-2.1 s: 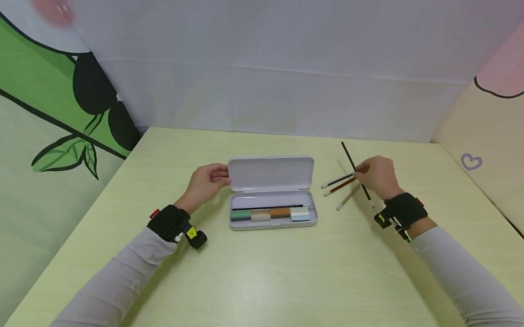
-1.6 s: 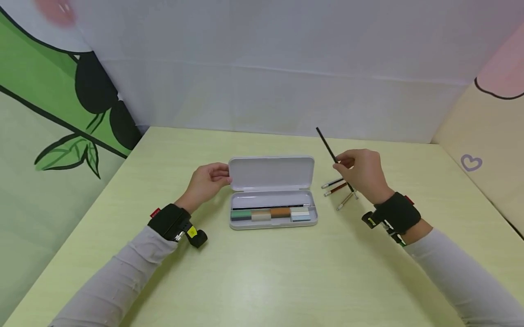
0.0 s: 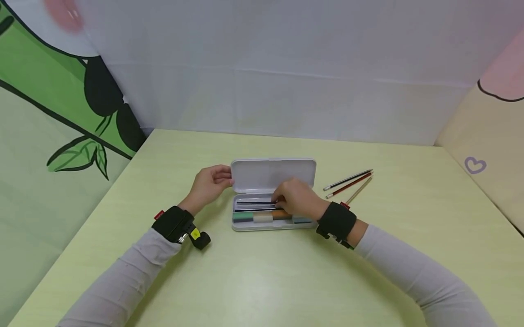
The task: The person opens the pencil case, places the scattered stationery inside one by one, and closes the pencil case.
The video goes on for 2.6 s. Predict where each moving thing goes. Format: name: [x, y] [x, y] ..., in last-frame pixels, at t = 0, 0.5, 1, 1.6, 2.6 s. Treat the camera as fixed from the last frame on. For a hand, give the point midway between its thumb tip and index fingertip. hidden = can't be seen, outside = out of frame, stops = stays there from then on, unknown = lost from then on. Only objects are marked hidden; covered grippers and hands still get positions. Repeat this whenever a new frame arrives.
right hand: [267, 203] [267, 204] [289, 195] [345, 192] [345, 197]

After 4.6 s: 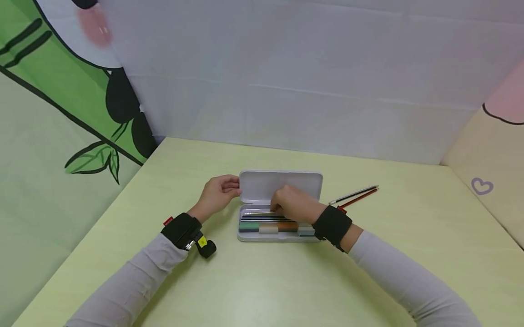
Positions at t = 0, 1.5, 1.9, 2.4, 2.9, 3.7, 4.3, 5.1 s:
dark blue pencil: [354, 194] [354, 194] [347, 192] [346, 191] [309, 204] [271, 212] [278, 213] [278, 213]
right hand: [265, 212] [333, 194] [339, 192] [335, 193] [303, 204] [263, 210] [306, 196] [351, 202]

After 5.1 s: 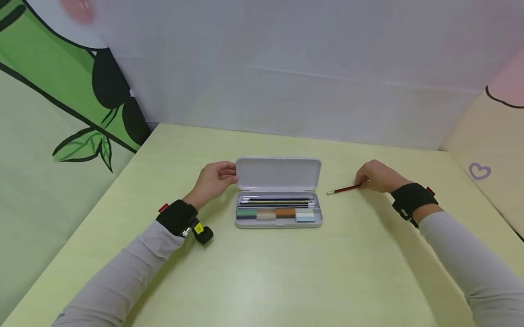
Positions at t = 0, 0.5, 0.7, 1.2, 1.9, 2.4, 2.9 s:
red pencil: [353, 187] [330, 185] [305, 189] [278, 196] [278, 196] [278, 196] hidden
right hand: [350, 187] [328, 187] [306, 191] [277, 196] [284, 162] [309, 167] unknown

